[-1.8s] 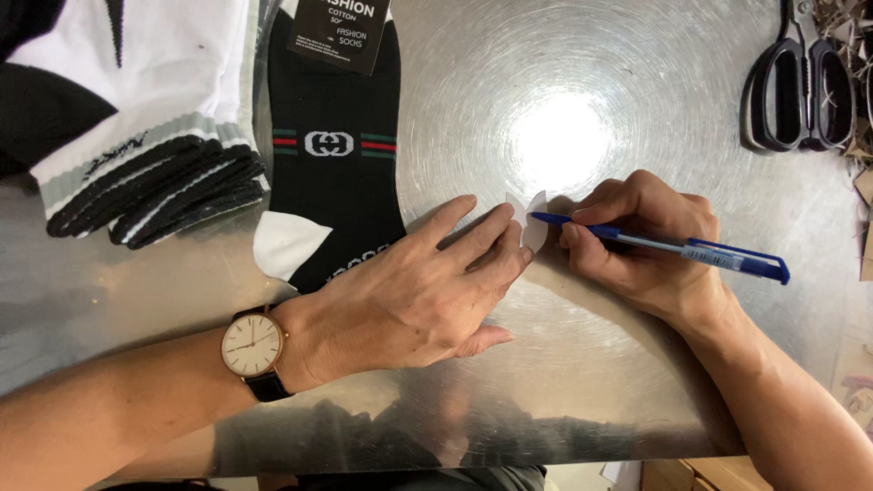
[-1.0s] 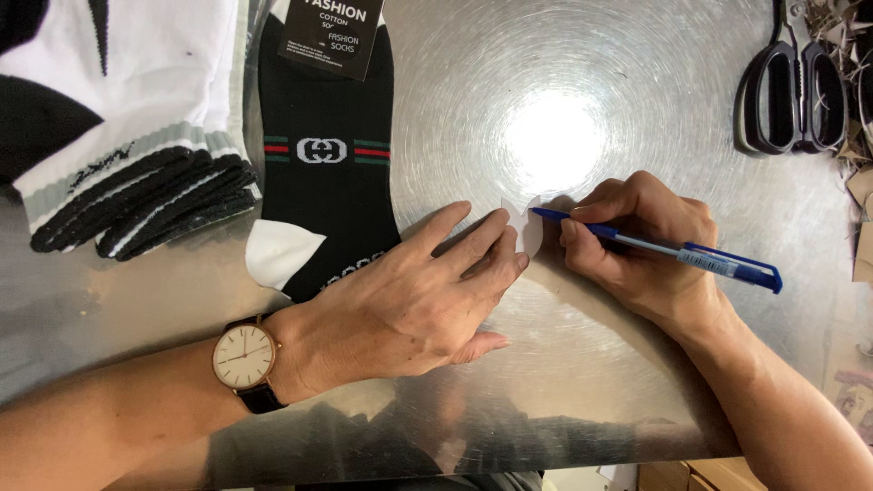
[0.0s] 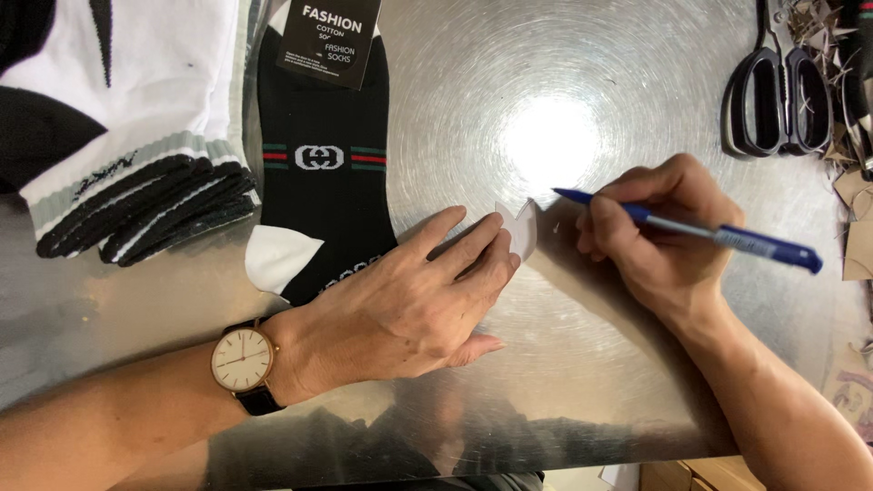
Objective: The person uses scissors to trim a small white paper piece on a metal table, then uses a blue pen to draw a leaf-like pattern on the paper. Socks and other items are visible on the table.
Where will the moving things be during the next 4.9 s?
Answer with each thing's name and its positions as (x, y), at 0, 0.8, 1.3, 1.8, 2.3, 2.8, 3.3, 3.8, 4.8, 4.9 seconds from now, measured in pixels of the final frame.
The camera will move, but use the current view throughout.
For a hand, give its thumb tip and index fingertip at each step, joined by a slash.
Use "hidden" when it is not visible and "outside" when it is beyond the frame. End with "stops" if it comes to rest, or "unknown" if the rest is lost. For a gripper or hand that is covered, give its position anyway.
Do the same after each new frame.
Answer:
blue ballpoint pen: (686, 229) (664, 231) (664, 237) (669, 247) (669, 253) (670, 260) (663, 270) (672, 246) (654, 266) (656, 263)
left hand: (500, 351)/(502, 253) (503, 353)/(497, 260) (503, 352)/(504, 256) (503, 350)/(497, 260) (500, 351)/(501, 259) (501, 350)/(485, 272) (499, 350)/(481, 276) (504, 351)/(472, 276) (505, 352)/(469, 284) (504, 351)/(469, 284)
right hand: (594, 198)/(612, 199) (571, 208)/(594, 206) (571, 217)/(597, 218) (572, 228)/(600, 229) (569, 236)/(599, 235) (567, 245)/(597, 247) (558, 262)/(587, 260) (567, 236)/(590, 238) (559, 262)/(585, 258) (560, 266)/(582, 265)

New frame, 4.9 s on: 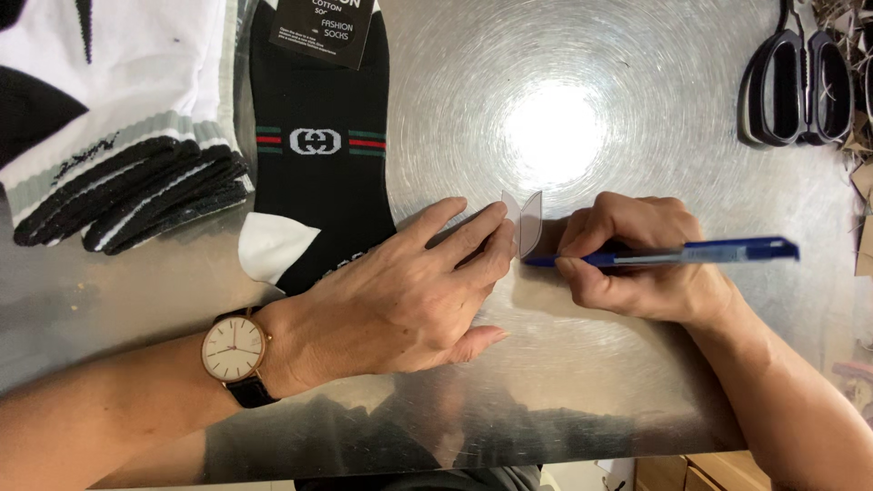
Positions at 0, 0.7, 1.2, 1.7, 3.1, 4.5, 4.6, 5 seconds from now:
blue ballpoint pen: (660, 256) (676, 237) (671, 235) (671, 227) (656, 230) (646, 252) (646, 254) (685, 244)
small white paper cutout: (525, 225) (531, 242) (528, 241) (527, 242) (528, 241) (531, 235) stops
left hand: (504, 345)/(469, 277) (503, 357)/(494, 276) (500, 358)/(486, 281) (503, 365)/(493, 271) (497, 370)/(497, 263) (483, 351)/(498, 268) (468, 337)/(502, 273) (457, 330)/(520, 258)
right hand: (561, 260)/(584, 259) (574, 234)/(602, 231) (570, 233)/(598, 230) (574, 216)/(596, 215) (563, 209)/(587, 208) (548, 259)/(576, 250) (549, 261)/(575, 251) (580, 255)/(602, 256)

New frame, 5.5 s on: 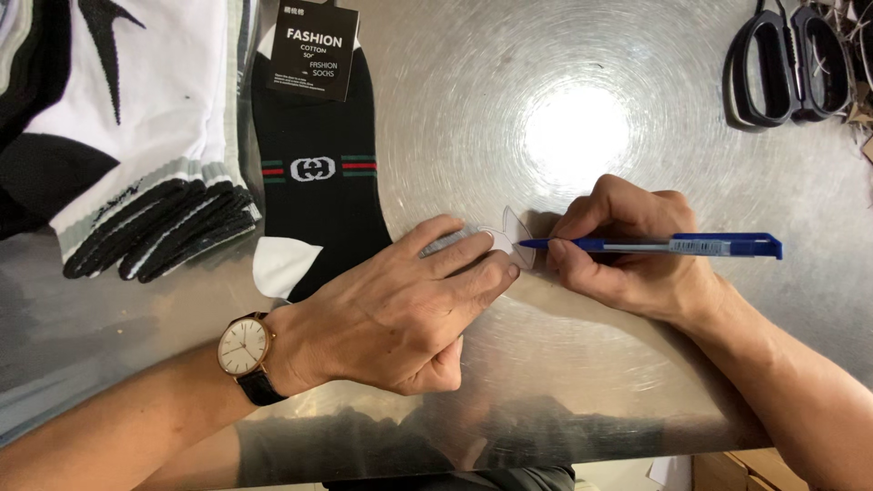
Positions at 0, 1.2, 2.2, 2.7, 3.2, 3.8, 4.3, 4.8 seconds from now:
blue ballpoint pen: (649, 245) (640, 229) (644, 244) (650, 232) (659, 242) (638, 156) (656, 151) (664, 216)
small white paper cutout: (511, 241) (512, 240) (507, 237) (511, 238) (514, 237) (478, 213) (506, 204) (509, 214)
left hand: (440, 321)/(502, 270) (445, 332)/(499, 265) (445, 316)/(503, 260) (442, 322)/(502, 262) (446, 325)/(497, 269) (465, 337)/(483, 263) (496, 325)/(516, 241) (488, 328)/(498, 247)
right hand: (554, 247)/(576, 242) (547, 224)/(570, 215) (549, 251)/(573, 245) (555, 232)/(580, 228) (559, 246)/(584, 240) (602, 164)/(605, 185) (612, 159)/(618, 178) (566, 222)/(589, 220)

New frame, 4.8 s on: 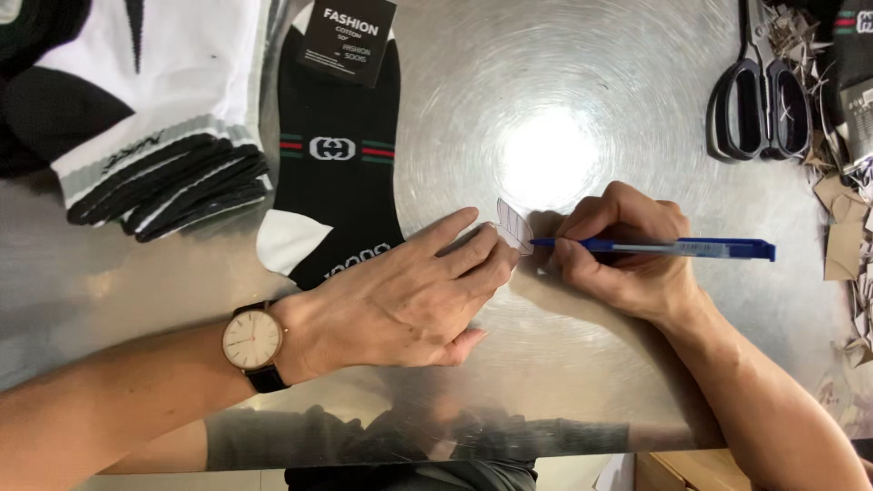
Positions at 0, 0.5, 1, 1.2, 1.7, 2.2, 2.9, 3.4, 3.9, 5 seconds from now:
blue ballpoint pen: (653, 247) (648, 247) (654, 244) (658, 248) (667, 243) (659, 247) (657, 239) (670, 252) (651, 257) (666, 261)
small white paper cutout: (511, 229) (518, 229) (519, 231) (520, 231) (540, 254) stops
left hand: (481, 338)/(498, 260) (489, 341)/(496, 264) (489, 344)/(507, 260) (486, 339)/(505, 261) (486, 351)/(507, 277) (495, 348)/(502, 287) (495, 351)/(503, 282) (495, 349)/(496, 285) (494, 348)/(496, 285) (494, 345)/(499, 273)
right hand: (562, 243)/(584, 243) (560, 245)/(579, 242) (565, 231)/(586, 231) (567, 255)/(586, 255) (574, 249)/(597, 246) (566, 256)/(588, 256) (568, 238)/(589, 238) (574, 261)/(595, 261) (560, 259)/(579, 260) (570, 262)/(590, 262)

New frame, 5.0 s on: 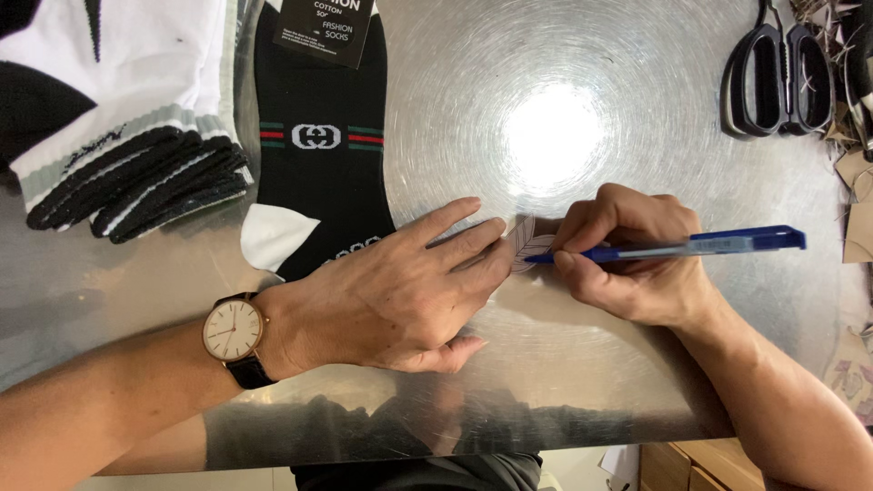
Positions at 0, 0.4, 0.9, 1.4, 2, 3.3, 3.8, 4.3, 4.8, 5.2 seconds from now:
blue ballpoint pen: (664, 251) (644, 253) (642, 243) (636, 258) (653, 235) (636, 236) stops
left hand: (481, 346)/(485, 269) (477, 351)/(466, 280) (479, 351)/(464, 279) (476, 352)/(459, 284) (476, 359)/(511, 270) (481, 357)/(491, 280) stops
right hand: (561, 254)/(583, 254) (546, 259)/(567, 258) (543, 242)/(565, 239) (544, 270)/(567, 267) (564, 237)/(573, 228) (548, 239)/(564, 230) (550, 235)/(567, 228) (551, 224)/(569, 217) (548, 237)/(565, 232) (550, 231)/(568, 224)

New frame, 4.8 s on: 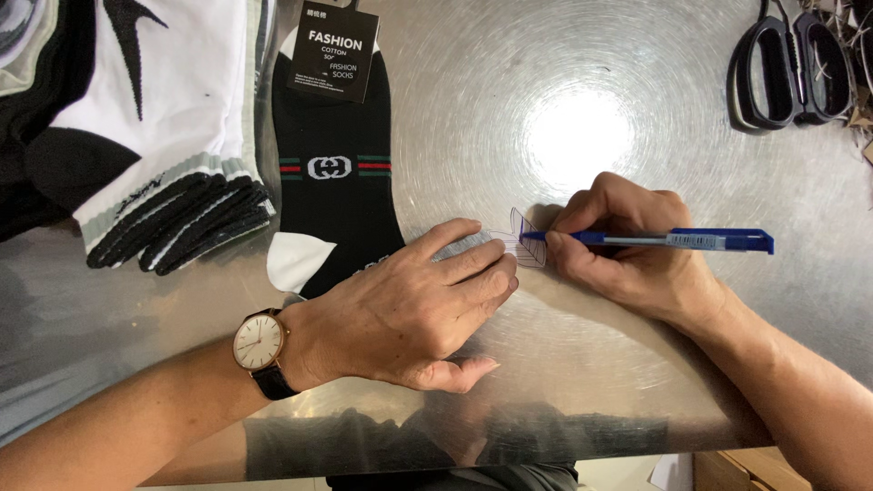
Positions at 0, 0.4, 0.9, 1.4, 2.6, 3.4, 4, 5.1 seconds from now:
left hand: (487, 369)/(496, 293) (490, 367)/(496, 292) (490, 369)/(495, 291) (489, 366)/(496, 291) (483, 377)/(518, 269) (482, 378)/(513, 270) (485, 377)/(511, 271) (484, 378)/(508, 275)

